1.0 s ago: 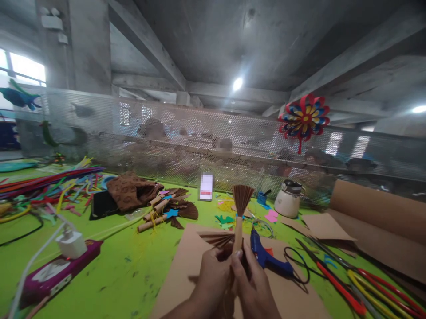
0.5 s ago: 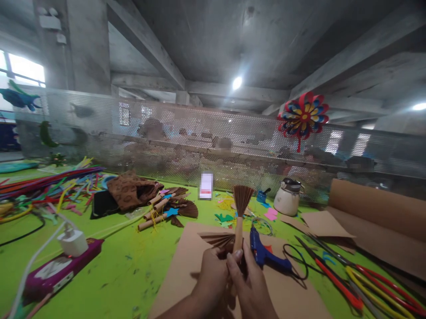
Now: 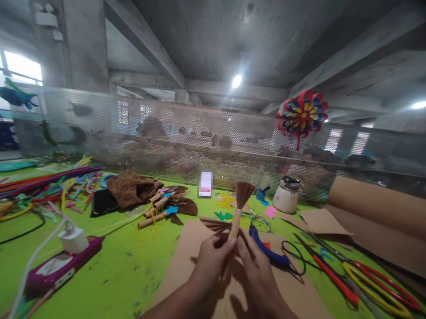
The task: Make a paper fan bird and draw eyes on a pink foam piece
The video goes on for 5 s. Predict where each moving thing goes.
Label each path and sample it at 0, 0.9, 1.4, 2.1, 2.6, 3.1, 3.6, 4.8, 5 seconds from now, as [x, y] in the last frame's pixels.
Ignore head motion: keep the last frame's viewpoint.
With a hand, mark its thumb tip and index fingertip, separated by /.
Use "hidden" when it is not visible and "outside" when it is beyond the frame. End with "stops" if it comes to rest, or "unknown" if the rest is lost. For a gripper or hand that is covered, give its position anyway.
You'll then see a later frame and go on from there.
brown paper fan bird: [234, 230] [234, 226] [235, 229] [228, 225] [223, 224] [221, 219] [256, 239] [259, 250] [265, 258]
left hand: [238, 237]/[237, 235] [238, 236]/[239, 234] [241, 239]/[242, 237] [233, 230]/[231, 233] [229, 226]/[227, 232] [228, 223]/[225, 226] [257, 257]/[255, 256] [264, 266]/[263, 278] [270, 276]/[271, 283]
right hand: [239, 240]/[236, 227] [239, 242]/[231, 233] [236, 253]/[233, 236] [277, 217]/[276, 210] unknown

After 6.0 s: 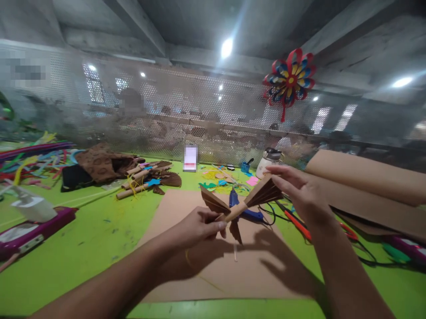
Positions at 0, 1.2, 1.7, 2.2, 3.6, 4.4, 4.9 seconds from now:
brown paper fan bird: [234, 214] [231, 219] [230, 220] [227, 220] [227, 215] [227, 216] [226, 206]
left hand: [229, 225]/[227, 237] [227, 231]/[223, 241] [222, 233]/[218, 242] [219, 231]/[214, 241] [220, 228]/[215, 236] [219, 229]/[217, 237] [218, 218]/[217, 232]
right hand: [274, 179]/[267, 171] [271, 188]/[266, 186] [270, 192]/[262, 189] [269, 190]/[265, 190] [265, 181]/[266, 184] [278, 171]/[275, 174] [272, 174]/[268, 179]

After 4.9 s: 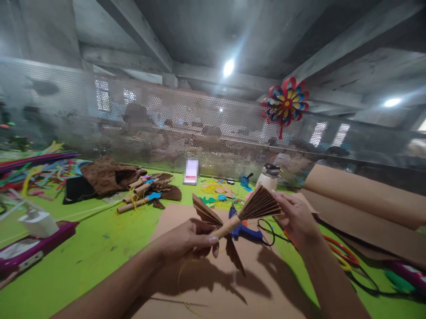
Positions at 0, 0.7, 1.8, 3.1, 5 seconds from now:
brown paper fan bird: [228, 227] [220, 213] [199, 202] [182, 208] [187, 214]
left hand: [220, 239]/[218, 254] [220, 226]/[218, 238] [202, 205]/[205, 212] [187, 212]/[187, 216] [184, 213]/[180, 222]
right hand: [272, 196]/[268, 199] [242, 214]/[240, 220] [207, 246]/[202, 235] outside [217, 260]/[215, 271]

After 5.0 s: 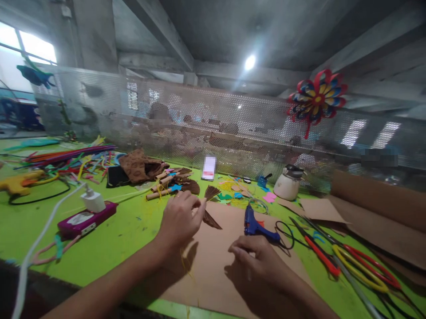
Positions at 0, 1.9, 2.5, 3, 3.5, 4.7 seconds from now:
brown paper fan bird: [206, 206] [197, 209] stops
pink foam square: [270, 198] [260, 215] [241, 225] [240, 225] [239, 222] [244, 231]
right hand: [233, 250]/[231, 260] [261, 208]/[265, 223] [251, 214]/[249, 232] [245, 220]/[248, 233] [248, 219]/[247, 231] [244, 230]/[245, 223]

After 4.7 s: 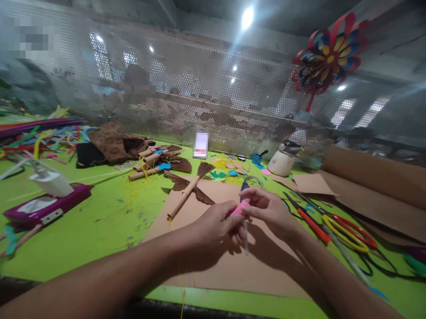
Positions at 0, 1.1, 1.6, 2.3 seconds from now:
left hand: [246, 212]/[249, 231] [246, 210]/[242, 224] [242, 213]/[242, 220] [247, 209]/[246, 217]
right hand: [242, 209]/[243, 202] [238, 209]/[243, 215] [237, 208]/[241, 215] [247, 202]/[251, 208]

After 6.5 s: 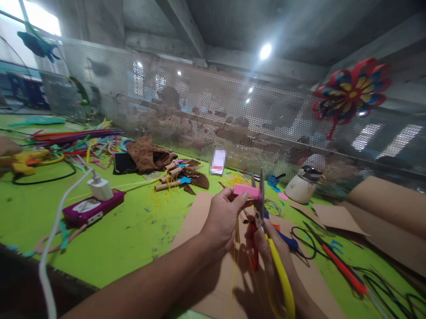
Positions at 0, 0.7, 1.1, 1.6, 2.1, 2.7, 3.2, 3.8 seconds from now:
left hand: [251, 193]/[251, 190] [250, 193]/[252, 191] [250, 189]/[252, 192] [249, 187]/[248, 191] [248, 185]/[244, 189] [247, 185]/[242, 189] [251, 192]/[247, 199] [256, 198]/[253, 209]

